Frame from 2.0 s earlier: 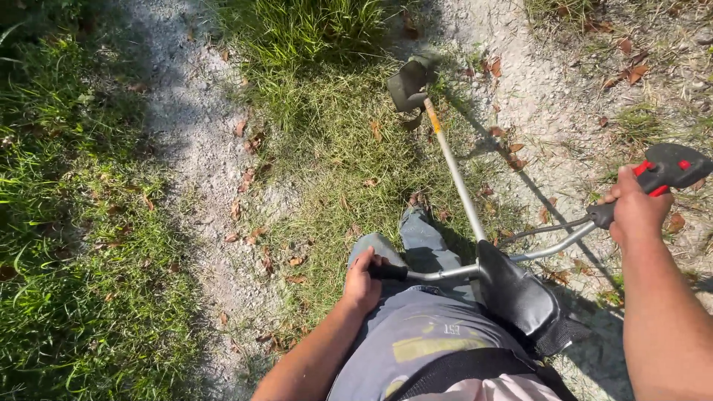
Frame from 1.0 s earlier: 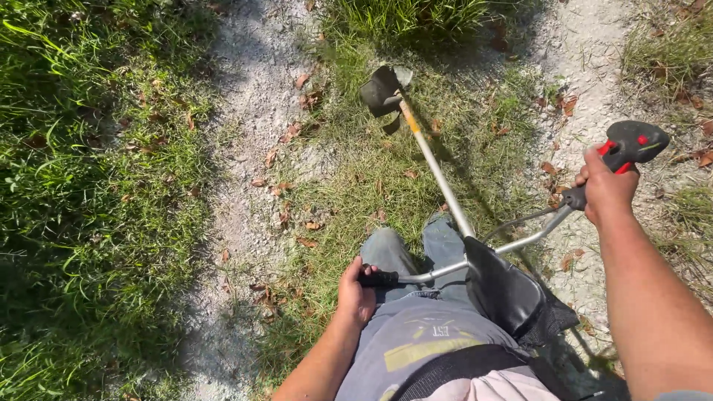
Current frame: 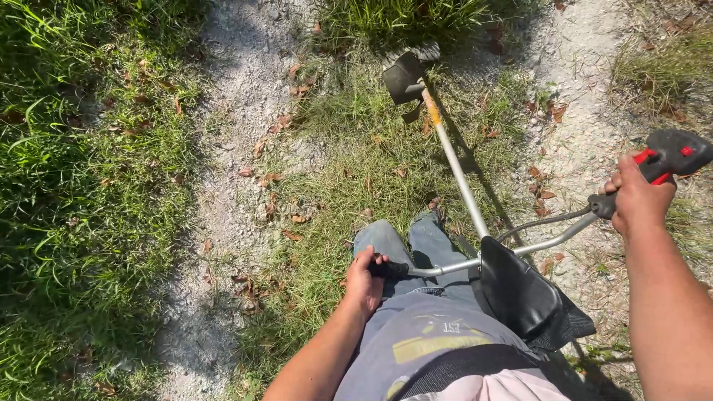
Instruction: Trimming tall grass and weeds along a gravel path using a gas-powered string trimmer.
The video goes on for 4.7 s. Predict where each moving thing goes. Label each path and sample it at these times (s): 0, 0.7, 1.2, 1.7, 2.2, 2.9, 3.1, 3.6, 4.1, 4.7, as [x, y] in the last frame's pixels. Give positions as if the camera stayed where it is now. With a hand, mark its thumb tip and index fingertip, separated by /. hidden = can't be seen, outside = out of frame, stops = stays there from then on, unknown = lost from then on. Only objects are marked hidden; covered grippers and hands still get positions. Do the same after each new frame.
string trimmer with silver shaft and black handles: [468, 197] [415, 242] [440, 259] [504, 282] [453, 263] [470, 204] [494, 190] [518, 175] [491, 157] [455, 144]
left hand: [370, 247]/[370, 255] [327, 299]/[328, 309] [350, 314]/[349, 322] [392, 312]/[393, 322] [354, 313]/[355, 324] [368, 239]/[368, 248] [385, 218]/[384, 224] [404, 200]/[401, 211] [383, 201]/[382, 209] [357, 204]/[359, 215]
right hand: [619, 158]/[627, 163] [539, 196]/[543, 198] [581, 222]/[588, 226] [667, 278]/[676, 282] [599, 238]/[603, 236] [632, 206]/[642, 209] [653, 198]/[662, 199] [684, 183]/[692, 189] [649, 139]/[658, 147] [597, 98]/[602, 97]

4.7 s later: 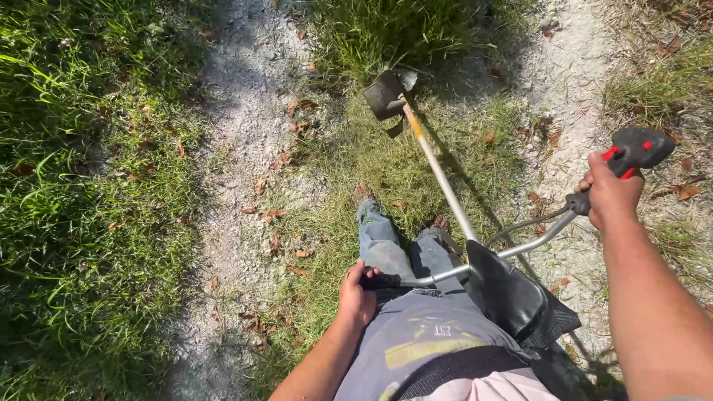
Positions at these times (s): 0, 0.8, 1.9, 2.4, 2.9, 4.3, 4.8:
string trimmer with silver shaft and black handles: [452, 200] [429, 190] [490, 185] [458, 170] [417, 157] [458, 147] [472, 149]
left hand: [360, 259]/[361, 270] [346, 260]/[348, 267] [383, 209]/[381, 215] [358, 214]/[358, 225] [335, 225]/[336, 234] [354, 172]/[351, 182] [373, 166]/[367, 177]
right hand: [589, 158]/[594, 156] [552, 135]/[556, 132] [659, 193]/[664, 201] [610, 147]/[614, 147] [539, 100]/[542, 98] [616, 155]/[623, 161] [633, 167]/[647, 175]

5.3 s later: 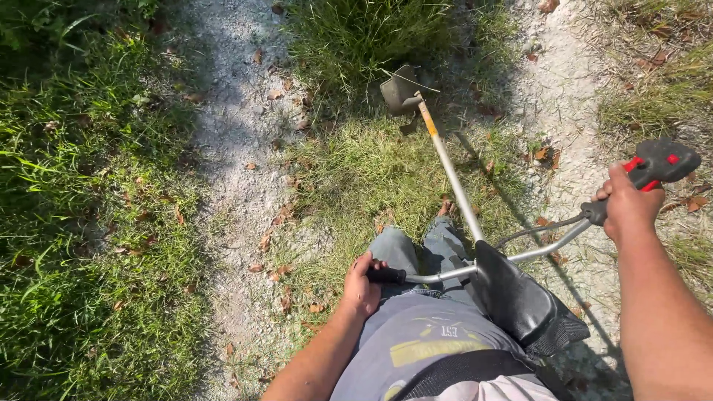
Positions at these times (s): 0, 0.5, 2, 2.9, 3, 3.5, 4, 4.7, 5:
string trimmer with silver shaft and black handles: [463, 202] [434, 195] [523, 172] [439, 143] [430, 143] [396, 152] [419, 139] [480, 138] [485, 144]
left hand: [370, 252]/[369, 263] [360, 271]/[362, 277] [419, 213]/[418, 224] [361, 220]/[362, 231] [357, 224]/[359, 236] [340, 251]/[347, 259] [342, 214]/[344, 225] [373, 162]/[369, 174] [377, 165]/[375, 175]
right hand: [613, 167]/[627, 175] [551, 126]/[555, 122] [699, 155]/outside [564, 66]/[572, 70] [546, 59]/[550, 56] [481, 58]/[482, 57] [542, 68]/[550, 68] [671, 143]/[660, 146] [659, 155]/[665, 158]

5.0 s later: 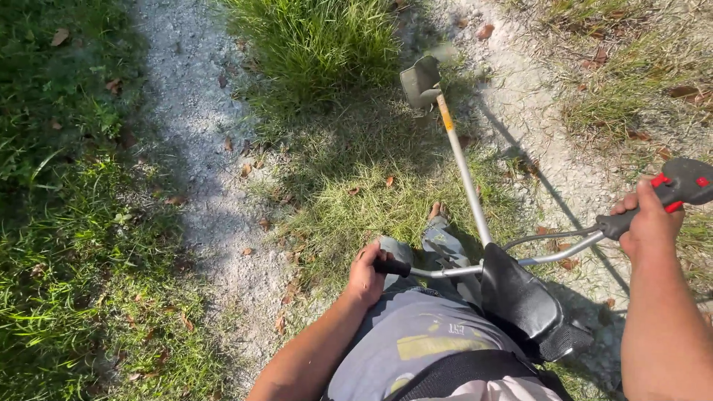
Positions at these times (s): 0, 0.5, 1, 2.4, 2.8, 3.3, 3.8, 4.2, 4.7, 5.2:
string trimmer with silver shaft and black handles: [475, 203] [483, 195] [482, 181] [505, 173] [494, 170] [440, 172] [399, 182] [395, 181] [442, 165] [458, 152]
left hand: [376, 245]/[377, 257] [394, 247]/[395, 261] [401, 245]/[406, 260] [419, 232]/[421, 247] [411, 235]/[412, 246] [378, 257]/[383, 266] [361, 282]/[367, 290] [353, 278]/[359, 287] [362, 222]/[364, 234] [373, 205]/[375, 215]
right hand: [641, 180]/[647, 182] [643, 161]/[654, 165] [628, 121]/[637, 124] [656, 117]/[664, 119] [641, 112]/[651, 113] [550, 85]/[567, 85] [468, 79]/[476, 79] [474, 79]/[482, 80] [588, 109]/[603, 113] [617, 112]/[634, 118]

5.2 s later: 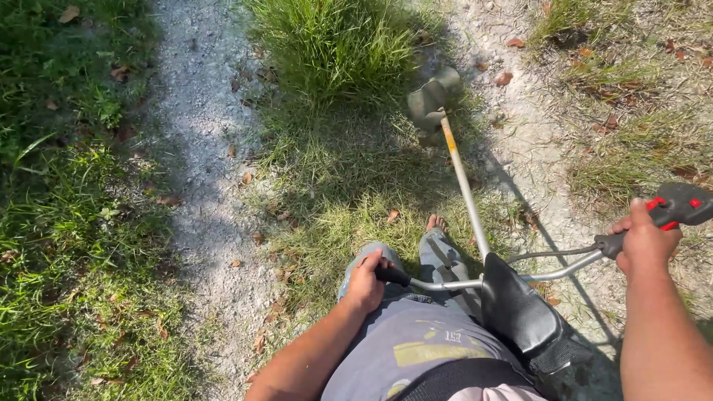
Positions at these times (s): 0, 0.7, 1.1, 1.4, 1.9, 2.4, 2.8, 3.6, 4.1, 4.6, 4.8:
string trimmer with silver shaft and black handles: [472, 213] [439, 201] [420, 205] [405, 213] [433, 200] [500, 181] [513, 172] [433, 155] [466, 139] [505, 149] [477, 153]
left hand: [379, 251]/[380, 263] [368, 275]/[371, 284] [363, 294]/[367, 302] [361, 314]/[369, 321] [378, 291]/[381, 299] [414, 238]/[415, 249] [415, 218]/[415, 230] [363, 236]/[367, 242] [395, 222]/[396, 230] [415, 203]/[414, 216] [402, 217]/[402, 228]
right hand: [634, 202]/[649, 211] [557, 133]/[563, 135] [511, 120]/[517, 121] [478, 119]/[482, 117] [515, 108]/[520, 111] [643, 140]/[655, 146] [671, 145]/[680, 152] [541, 74]/[554, 77] [615, 44]/[625, 31] [684, 106]/[681, 120] [642, 79]/[640, 86]

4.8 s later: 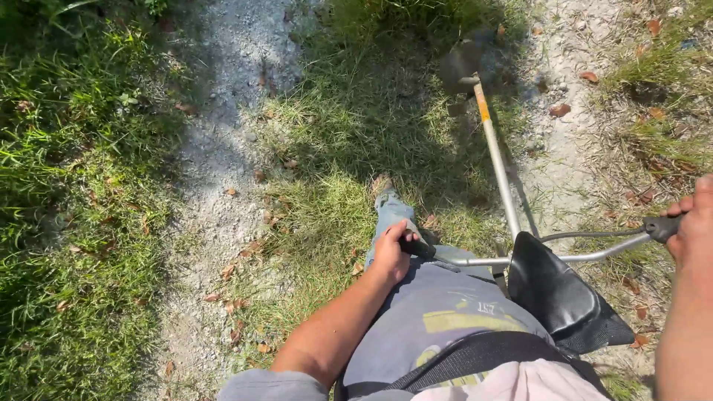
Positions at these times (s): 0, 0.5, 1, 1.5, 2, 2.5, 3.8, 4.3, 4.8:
string trimmer with silver shaft and black handles: [504, 187] [463, 156] [492, 157] [462, 154] [449, 142] [430, 140] [540, 173] [520, 157] [490, 142]
left hand: [405, 221]/[402, 231] [372, 210]/[372, 220] [390, 189]/[389, 201] [370, 196]/[369, 204] [360, 188]/[360, 194] [340, 198]/[338, 207] [438, 190]/[434, 205] [419, 192]/[416, 203] [395, 194]/[394, 201]
right hand: [703, 179]/[697, 185] [651, 104]/[647, 122] [696, 149]/[687, 161] [638, 117]/[656, 130] [623, 98]/[637, 109] [579, 85]/[585, 92] outside/[708, 204] [688, 149]/[702, 160] [649, 102]/[660, 109]

